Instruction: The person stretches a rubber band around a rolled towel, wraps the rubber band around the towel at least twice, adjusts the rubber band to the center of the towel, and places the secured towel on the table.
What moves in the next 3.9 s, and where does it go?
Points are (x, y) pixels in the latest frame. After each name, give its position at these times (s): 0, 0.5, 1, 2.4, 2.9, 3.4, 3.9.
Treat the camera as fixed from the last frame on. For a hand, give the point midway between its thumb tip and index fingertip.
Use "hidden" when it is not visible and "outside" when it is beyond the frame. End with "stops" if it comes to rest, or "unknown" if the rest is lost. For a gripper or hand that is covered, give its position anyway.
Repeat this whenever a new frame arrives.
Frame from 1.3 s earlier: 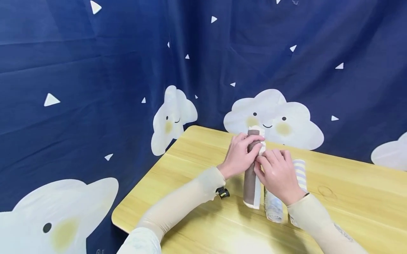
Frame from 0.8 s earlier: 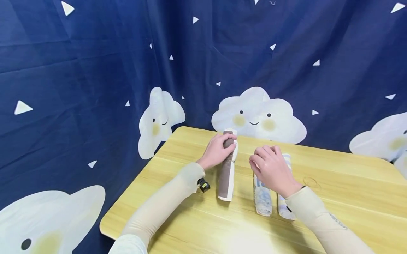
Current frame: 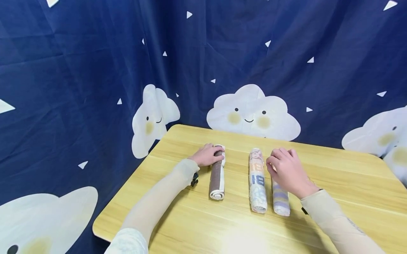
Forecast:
brown rolled towel with white trim: (218, 171) (216, 171) (216, 171) (215, 171) (216, 169) (217, 167) (221, 162)
left hand: (224, 155) (221, 155) (222, 155) (213, 163) (215, 163) (215, 160) (240, 164)
right hand: (268, 165) (273, 170) (275, 174) (282, 177) stops

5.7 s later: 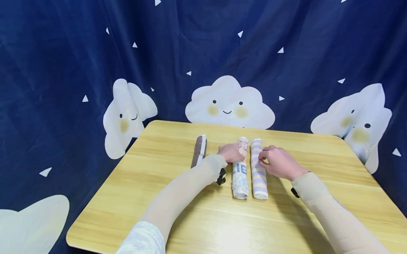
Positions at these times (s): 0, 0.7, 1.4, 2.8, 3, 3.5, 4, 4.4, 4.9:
white rolled towel with colorful letters: (240, 167) (244, 161) (245, 162) (245, 163) (245, 163) (243, 160) (236, 157) stops
left hand: (241, 157) (247, 148) (245, 146) (250, 159) (251, 159) (249, 157) (242, 155) stops
right hand: (259, 163) (252, 147) (253, 146) (255, 148) (255, 147) (258, 142) (276, 156) (278, 168) (275, 163)

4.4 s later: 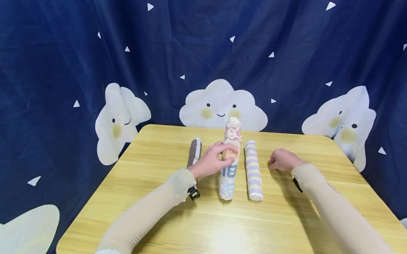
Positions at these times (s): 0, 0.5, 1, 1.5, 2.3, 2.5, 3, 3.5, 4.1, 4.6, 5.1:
white rolled towel with colorful letters: (230, 159) (228, 160) (228, 160) (228, 160) (229, 160) (230, 160) (234, 164) (235, 166) (235, 167) (236, 169) (237, 170)
thin rubber band: (273, 167) (273, 167) (272, 167) (275, 172) (267, 165) (262, 161) (251, 153) (252, 141) (246, 137) (246, 145) (248, 153)
left hand: (235, 157) (234, 158) (234, 158) (235, 158) (235, 158) (236, 158) (240, 162) (240, 164) (241, 167) (244, 171) (245, 173)
right hand: (272, 168) (269, 164) (273, 166) (277, 173) (266, 164) (260, 159) (244, 152) (246, 142) (241, 132) (242, 144) (247, 150)

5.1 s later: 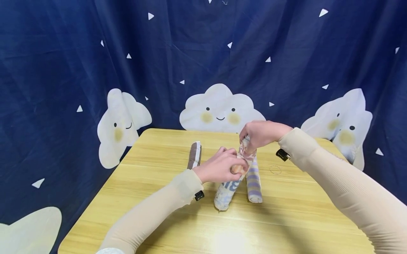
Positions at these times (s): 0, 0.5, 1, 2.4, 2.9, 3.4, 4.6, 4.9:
white rolled towel with colorful letters: (235, 171) (234, 169) (234, 167) (238, 164) (234, 164) (233, 162) (226, 156) (229, 157)
thin rubber band: (245, 155) (244, 151) (242, 151) (243, 137) (242, 135) hidden (249, 145) (246, 134)
left hand: (243, 174) (241, 171) (240, 168) (243, 148) (240, 146) (238, 145) stops
right hand: (244, 152) (244, 143) (239, 145) (240, 131) (248, 138) unknown

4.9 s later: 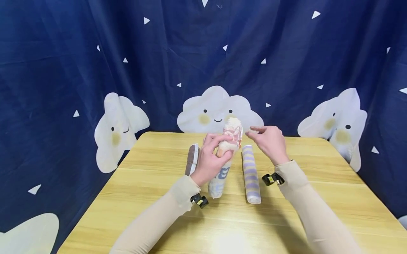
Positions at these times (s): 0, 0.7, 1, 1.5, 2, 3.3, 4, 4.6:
white rolled towel with colorful letters: (225, 158) (221, 151) (226, 153) (225, 151) (229, 153) (227, 158) (222, 163) (224, 168)
thin rubber band: (243, 135) (238, 131) (255, 129) (243, 136) (243, 140) (240, 138) (235, 143) (235, 144)
left hand: (232, 146) (226, 139) (230, 138) (234, 145) (235, 150) (236, 149) (231, 152) (230, 148)
right hand: (247, 131) (244, 122) (258, 117) (239, 132) (236, 142) (239, 133) (236, 141) (237, 144)

